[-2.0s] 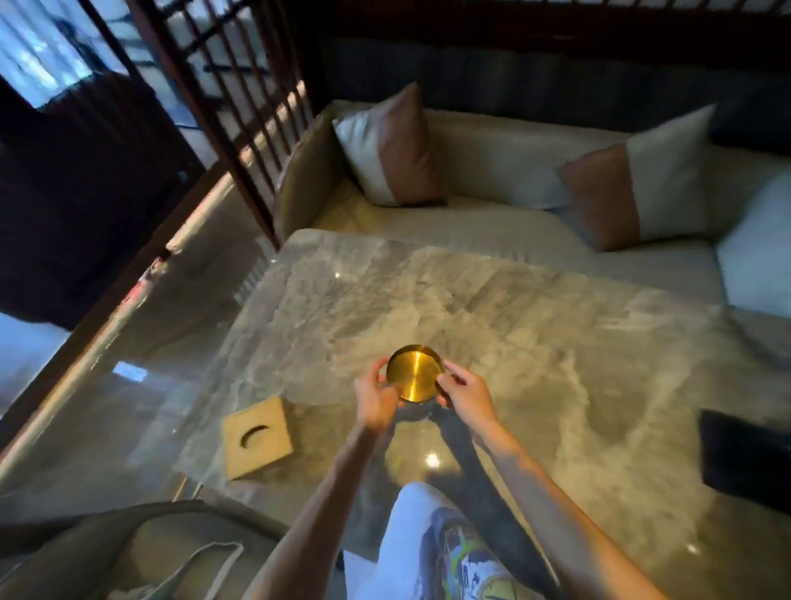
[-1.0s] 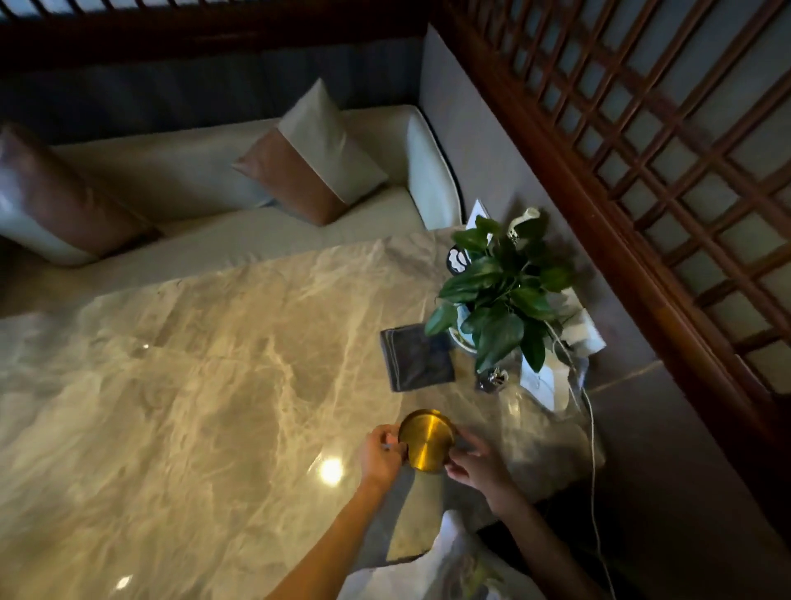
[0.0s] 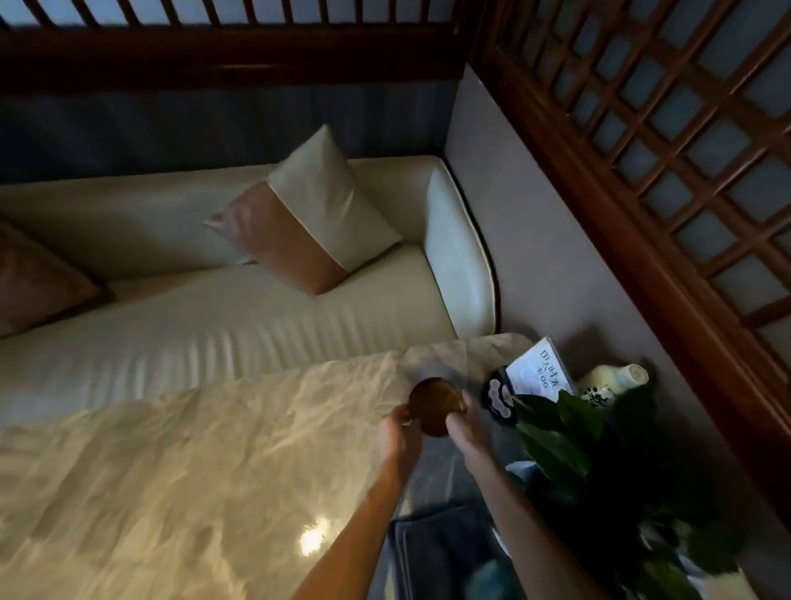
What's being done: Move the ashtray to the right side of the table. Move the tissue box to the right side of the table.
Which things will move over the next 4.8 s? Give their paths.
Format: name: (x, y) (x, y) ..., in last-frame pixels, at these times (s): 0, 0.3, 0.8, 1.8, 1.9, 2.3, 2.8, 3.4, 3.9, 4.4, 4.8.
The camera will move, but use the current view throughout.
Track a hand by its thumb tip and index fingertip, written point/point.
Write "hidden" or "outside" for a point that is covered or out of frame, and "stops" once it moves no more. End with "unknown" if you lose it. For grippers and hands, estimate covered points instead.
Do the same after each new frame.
left hand: (414, 425)/(422, 419) (417, 425)/(424, 421) (412, 428)/(412, 415) outside outside outside outside unknown
right hand: (456, 423)/(450, 396) (460, 426)/(450, 404) (455, 422)/(470, 389) outside outside outside outside outside outside outside outside

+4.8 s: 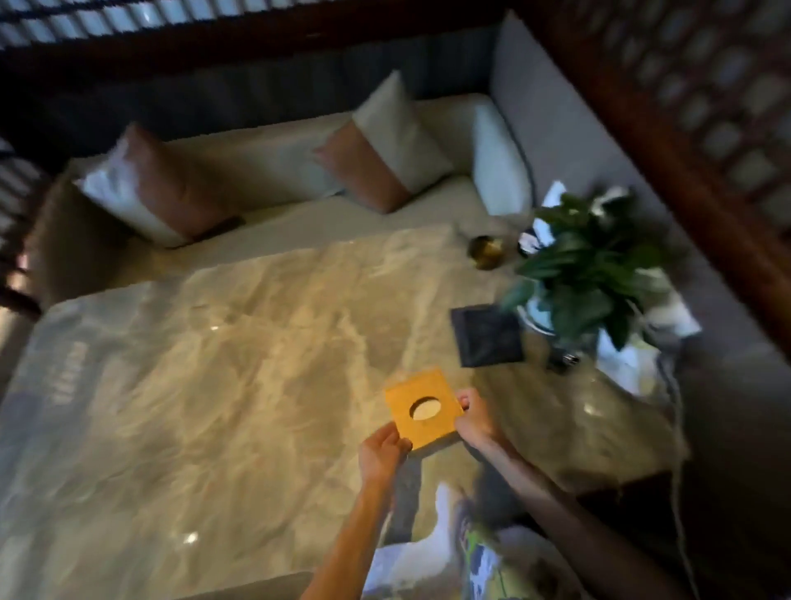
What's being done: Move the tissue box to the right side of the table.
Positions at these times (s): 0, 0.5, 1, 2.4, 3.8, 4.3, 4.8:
yellow wooden tissue box: (424, 409) (540, 408) (544, 416) (555, 414) (562, 418) stops
left hand: (406, 451)/(414, 433) (529, 434)/(543, 422) (530, 438)/(540, 437) (542, 410)/(536, 393) (561, 442)/(539, 396) (562, 448)/(538, 397) (565, 447)/(541, 395)
right hand: (450, 417)/(450, 408) (578, 420)/(574, 406) (584, 427)/(580, 409) (577, 422)/(574, 412) (585, 416)/(578, 398) stops

